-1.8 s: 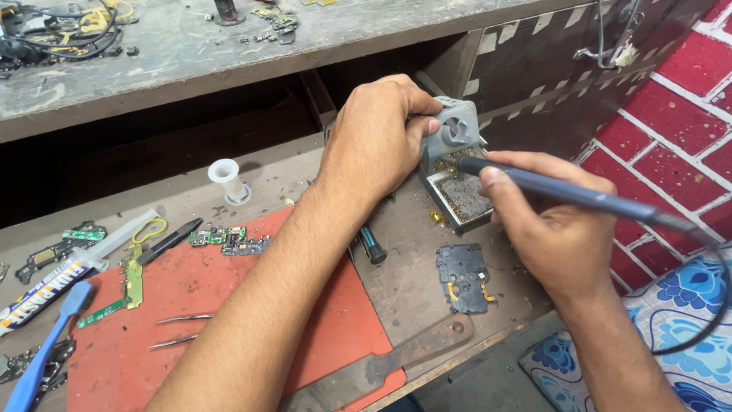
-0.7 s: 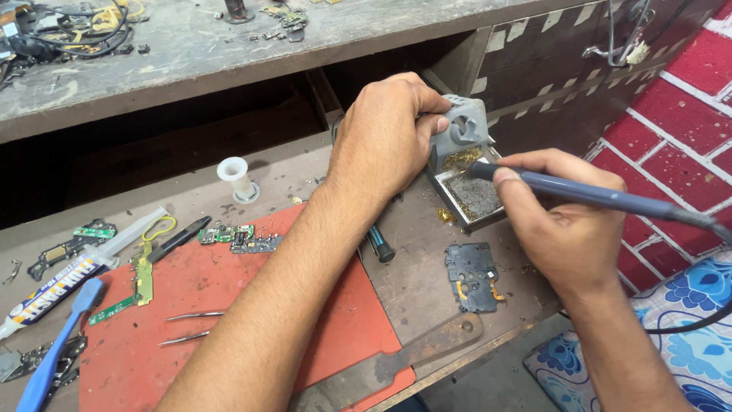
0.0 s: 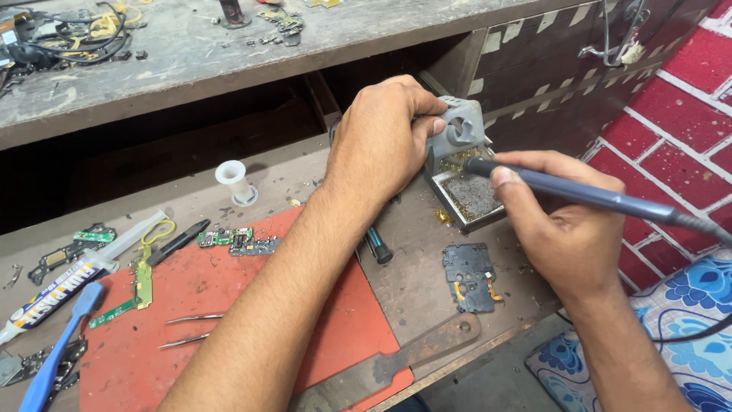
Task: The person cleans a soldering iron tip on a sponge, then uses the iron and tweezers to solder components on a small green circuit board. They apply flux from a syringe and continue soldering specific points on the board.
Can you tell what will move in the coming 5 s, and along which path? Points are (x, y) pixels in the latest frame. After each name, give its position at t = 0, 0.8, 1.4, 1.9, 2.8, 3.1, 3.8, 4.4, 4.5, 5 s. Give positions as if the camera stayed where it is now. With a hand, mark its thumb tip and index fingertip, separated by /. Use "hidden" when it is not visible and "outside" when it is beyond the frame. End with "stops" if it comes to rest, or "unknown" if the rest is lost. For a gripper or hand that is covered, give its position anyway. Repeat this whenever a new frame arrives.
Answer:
blue-grey soldering iron: (558, 188) (555, 188) (550, 183) (565, 189) (522, 208) (520, 207) (504, 205) (453, 209) (446, 211) (437, 216)
black and silver tweezers: (210, 325) (210, 325) (210, 325) (210, 325) (278, 312) (313, 226) (339, 220) stops
white plastic solder wire spool: (237, 183) (237, 183) (237, 183) (237, 183) (237, 183) (237, 183) (251, 185) (236, 227) (235, 242) (243, 231)
left hand: (441, 121)/(443, 108) (442, 121)/(445, 109) (444, 121)/(445, 108) (443, 118)/(446, 106) (275, 331)/(271, 304) (295, 239)/(280, 238) (267, 192)/(275, 157) (248, 222)/(257, 190) (257, 230)/(267, 191) (254, 245)/(252, 175)
right hand: (502, 173)/(499, 159) (501, 168)/(498, 156) (502, 173)/(502, 155) (510, 165)/(506, 157) (478, 192)/(466, 181) (474, 189)/(464, 177) (454, 186)/(445, 173) (413, 200)/(398, 203) (413, 202)/(402, 208) (411, 209)/(395, 214)

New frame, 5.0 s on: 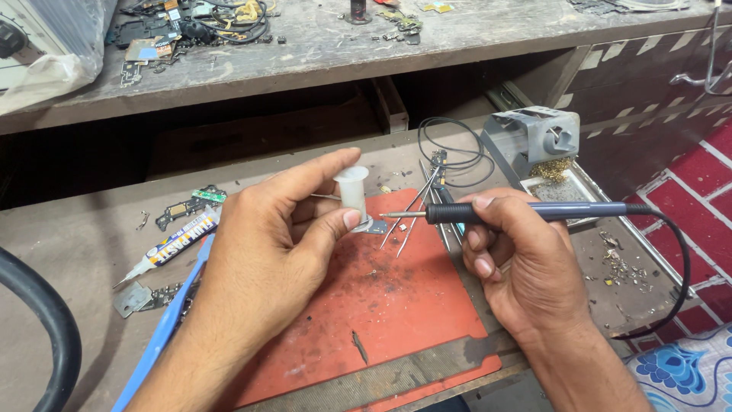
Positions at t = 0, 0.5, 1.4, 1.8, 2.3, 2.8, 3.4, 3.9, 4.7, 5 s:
blue-grey soldering iron: (515, 212) (511, 213) (510, 215) (510, 215) (509, 215) (509, 215) (508, 215) (510, 211) (472, 228) (479, 220)
white plastic solder wire spool: (355, 199) (359, 198) (359, 200) (358, 199) (359, 199) (358, 199) (358, 200) (355, 196) (370, 203) (368, 208)
left hand: (348, 217)/(352, 154) (354, 217)/(356, 159) (354, 218)/(359, 161) (351, 217)/(356, 161) (351, 216)/(356, 159) (353, 217)/(356, 162) (352, 215)/(354, 159) (354, 218)/(357, 168) (370, 227)/(383, 161) (372, 241)/(382, 151)
right hand: (489, 203)/(471, 207) (486, 204)/(467, 211) (485, 205)/(466, 211) (485, 207)/(465, 211) (483, 206)/(465, 212) (484, 205)/(465, 212) (485, 207)/(466, 210) (489, 200)/(468, 203) (397, 236)/(410, 195) (406, 227)/(423, 185)

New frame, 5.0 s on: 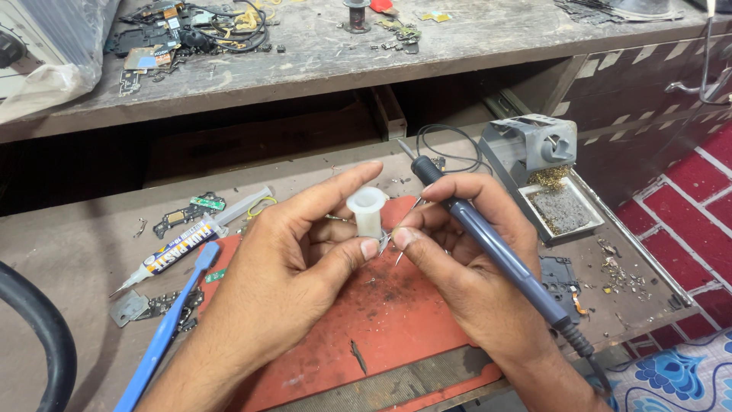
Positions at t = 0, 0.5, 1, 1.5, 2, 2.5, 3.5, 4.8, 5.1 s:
blue-grey soldering iron: (478, 230) (497, 210) (494, 201) (482, 176) (485, 176) (481, 177) (480, 178) (503, 175) (502, 177)
white plastic solder wire spool: (368, 219) (361, 200) (340, 185) (327, 182) (336, 193) (334, 192) (335, 193) (333, 165) (348, 171)
left hand: (372, 250)/(383, 161) (356, 228)/(369, 197) (337, 208)/(340, 171) (327, 206)/(328, 167) (333, 217)/(333, 180) (329, 216)/(329, 178) (331, 216)/(329, 178) (338, 174)/(322, 141) (352, 188)/(347, 141)
right hand: (405, 236)/(423, 195) (469, 187)/(448, 145) (460, 198)/(451, 191) (453, 172)/(447, 181) (459, 173)/(445, 184) (455, 172)/(456, 190) (454, 175)/(457, 191) (480, 168)/(458, 166) (476, 175)/(456, 169)

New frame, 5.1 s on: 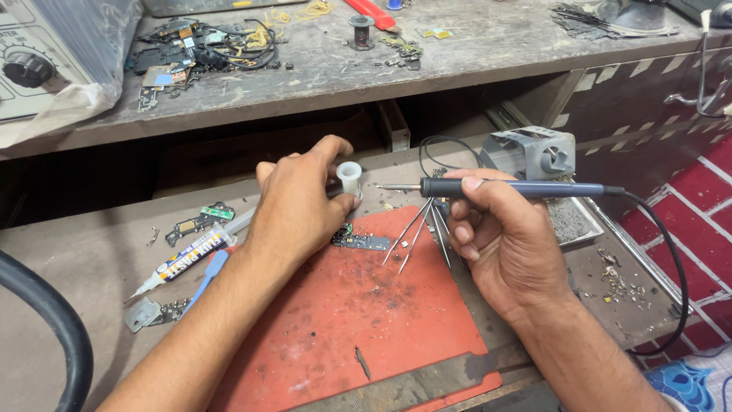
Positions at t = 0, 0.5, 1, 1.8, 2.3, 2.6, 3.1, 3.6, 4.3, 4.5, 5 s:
blue-grey soldering iron: (501, 189) (496, 190) (493, 194) (492, 195) (487, 195) (487, 197) (488, 203) (528, 190) (478, 211) (463, 222) (460, 231)
black and silver tweezers: (417, 222) (417, 222) (417, 222) (417, 222) (417, 222) (417, 222) (417, 222) (423, 211) (301, 182) (285, 199) (285, 206)
small green circuit board: (342, 229) (325, 228) (323, 241) (327, 272) (320, 274) (323, 274) (327, 263) (325, 265) stops
left hand: (356, 200)/(350, 154) (320, 239)/(326, 216) (317, 250)/(315, 235) (320, 280)/(320, 262) (321, 285)/(318, 264) (322, 286)/(319, 268) (323, 278)/(318, 262) (416, 236)/(388, 225) (311, 219)/(312, 197) (294, 227)/(297, 217) (297, 234)/(298, 229)
right hand: (475, 187)/(456, 181) (471, 186)/(451, 182) (469, 190)/(449, 184) (468, 188)/(451, 188) (467, 189)/(447, 189) (464, 192)/(444, 188) (446, 204)/(440, 194) (507, 173)/(494, 166) (441, 205)/(438, 197) (408, 227)/(406, 209) (396, 243)/(388, 236)

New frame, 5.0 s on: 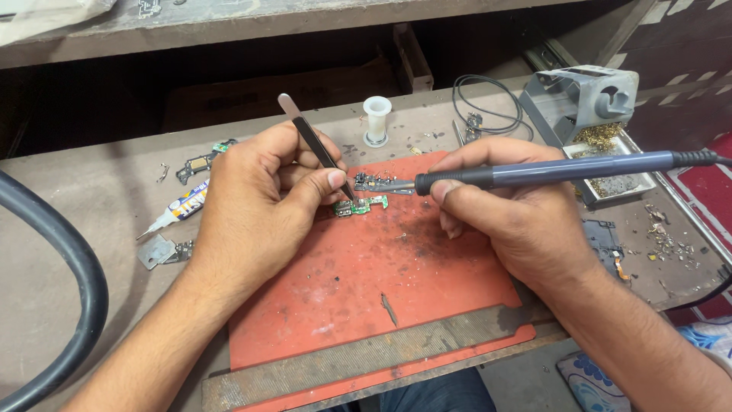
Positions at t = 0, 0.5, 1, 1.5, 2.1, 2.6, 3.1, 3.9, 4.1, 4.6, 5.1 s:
blue-grey soldering iron: (524, 174) (518, 178) (510, 187) (515, 190) (512, 191) (507, 191) (510, 190) stops
right hand: (445, 186)/(436, 179) (435, 192)/(432, 191) (426, 200)/(420, 188) (433, 200)/(430, 194) stops

